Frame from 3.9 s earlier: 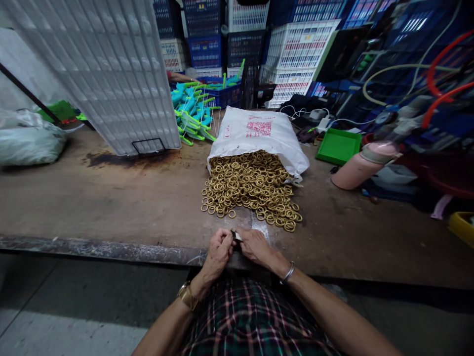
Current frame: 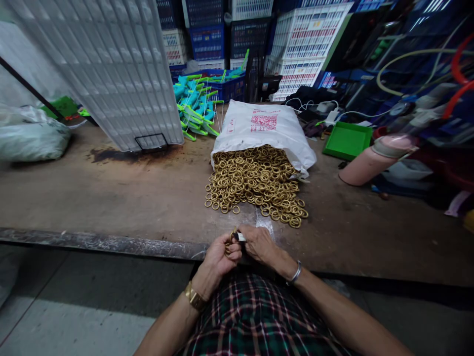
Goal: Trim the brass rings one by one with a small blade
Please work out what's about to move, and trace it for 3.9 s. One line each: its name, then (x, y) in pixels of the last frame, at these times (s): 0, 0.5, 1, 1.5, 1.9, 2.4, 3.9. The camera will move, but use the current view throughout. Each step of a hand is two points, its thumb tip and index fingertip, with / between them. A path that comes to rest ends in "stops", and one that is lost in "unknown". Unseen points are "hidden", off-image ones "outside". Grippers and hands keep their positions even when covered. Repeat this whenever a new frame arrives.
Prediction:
small blade with white handle: (241, 236) (240, 237) (247, 223) (240, 208) (241, 210) (244, 227) (240, 234)
brass ring: (236, 209) (236, 209) (236, 209) (236, 209) (237, 215) (233, 231) (235, 233)
left hand: (235, 237)/(230, 238) (235, 236)/(230, 239) (238, 237)/(235, 239) (228, 233)/(234, 231) (229, 229)/(228, 231) (231, 228)/(233, 234) (235, 231)/(234, 239)
right hand: (246, 237)/(240, 237) (245, 236)/(239, 236) (253, 227)/(249, 225) (238, 210)/(240, 207) (243, 215)/(239, 212) (239, 229)/(236, 230) (244, 240)/(236, 239)

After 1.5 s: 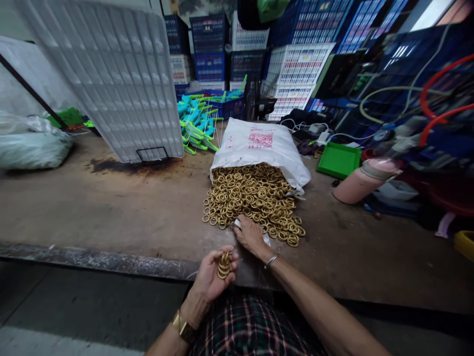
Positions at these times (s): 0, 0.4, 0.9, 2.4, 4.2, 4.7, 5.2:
small blade with white handle: (238, 223) (239, 226) (242, 244) (237, 251) (244, 240) stops
brass ring: (233, 225) (235, 231) (230, 249) (232, 252) hidden hidden hidden
right hand: (236, 225)/(238, 223) (240, 231)/(237, 228) (237, 246)/(233, 247) (241, 258)/(233, 257) (245, 244)/(245, 239) (242, 244)/(239, 238) (246, 248)/(240, 241)

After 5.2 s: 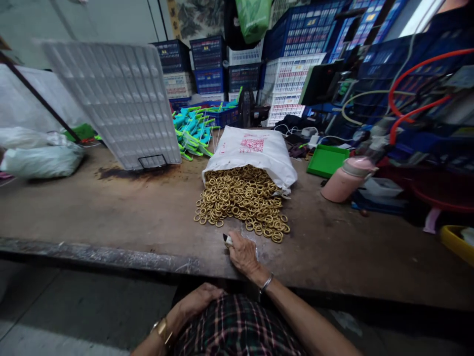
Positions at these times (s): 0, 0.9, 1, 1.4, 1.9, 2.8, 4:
small blade with white handle: (228, 239) (235, 244) (234, 244) (235, 243) (235, 247) (230, 247) (234, 236)
handful of brass rings: hidden (225, 251) (224, 250) (225, 253) (224, 249) (230, 260) hidden
right hand: (233, 245)/(228, 239) (226, 244)/(227, 250) (226, 244)/(227, 255) (225, 245)/(228, 254) (233, 250)/(231, 255) (233, 253)/(230, 252) (226, 242)/(225, 243)

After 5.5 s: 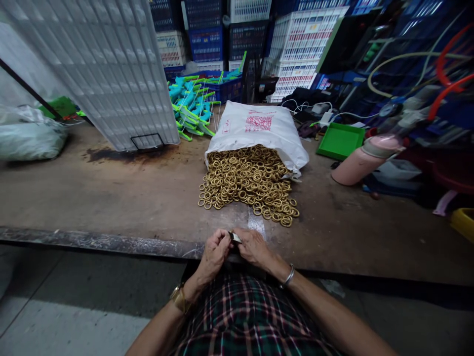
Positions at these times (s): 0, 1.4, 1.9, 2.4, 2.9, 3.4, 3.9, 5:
small blade with white handle: (236, 237) (248, 206) (242, 226) (239, 226) (234, 234) (233, 231) (236, 206) (238, 216)
handful of brass rings: hidden (218, 246) hidden hidden hidden (225, 237) (217, 252) (215, 250)
brass ring: hidden (235, 205) (235, 205) (235, 205) (235, 205) (235, 205) hidden (231, 220)
left hand: (231, 234)/(230, 242) (223, 230)/(223, 235) (229, 229)/(228, 233) (230, 232)/(229, 239) (226, 230)/(225, 236) (228, 235)/(227, 243) (223, 235)/(224, 239) (221, 238)/(221, 233)
right hand: (241, 243)/(234, 243) (245, 208)/(244, 211) (232, 225)/(233, 232) (231, 226)/(233, 235) (238, 238)/(232, 237) (238, 236)/(233, 234) (236, 208)/(240, 205) (237, 218)/(238, 217)

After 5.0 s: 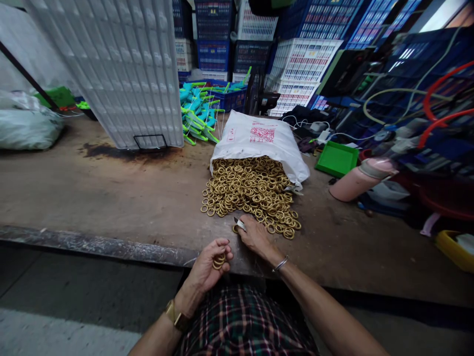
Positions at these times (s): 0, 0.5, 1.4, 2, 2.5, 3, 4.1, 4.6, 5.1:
small blade with white handle: (241, 224) (240, 231) (240, 239) (234, 244) (252, 230) (262, 227) (240, 234) (240, 237) (231, 244)
brass ring: (236, 228) (228, 238) (234, 238) (232, 243) hidden hidden hidden hidden hidden
left hand: (226, 247)/(225, 242) (229, 236)/(227, 239) (232, 238)/(231, 246) (231, 239)/(230, 249) (232, 241)/(233, 252) (228, 242)/(227, 249) (231, 241)/(230, 246) (228, 239)/(227, 246) (226, 238)/(225, 246)
right hand: (240, 227)/(240, 225) (233, 232)/(233, 236) (238, 240)/(237, 245) (240, 250)/(233, 246) (256, 235)/(253, 232) (261, 230)/(261, 227) (230, 237)/(233, 246) (234, 238)/(233, 246) (236, 248)/(229, 246)

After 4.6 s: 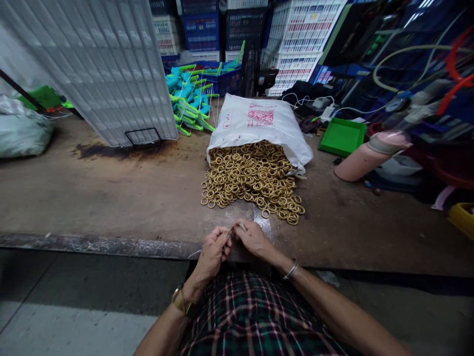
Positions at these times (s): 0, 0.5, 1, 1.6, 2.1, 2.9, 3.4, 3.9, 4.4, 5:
small blade with white handle: (242, 226) (234, 234) (263, 216) (263, 216) (242, 220) (241, 224) (236, 234) (235, 230) (231, 191) (245, 202)
handful of brass rings: hidden hidden (222, 249) (221, 250) (222, 247) hidden hidden (229, 237) (217, 250) (215, 244)
left hand: (229, 230)/(230, 237) (227, 230)/(227, 237) (227, 230)/(228, 240) (226, 231)/(226, 236) (226, 227)/(227, 228) (230, 230)/(231, 237) (231, 229)/(230, 235) (233, 235)/(231, 243) (219, 232)/(223, 238) (215, 231)/(217, 232)
right hand: (236, 229)/(235, 236) (239, 238)/(232, 236) (263, 218)/(260, 215) (261, 217)/(259, 216) (229, 222)/(232, 224) (233, 225)/(234, 233) (241, 240)/(233, 238) (242, 235)/(236, 233) (234, 195)/(230, 187) (243, 203)/(241, 204)

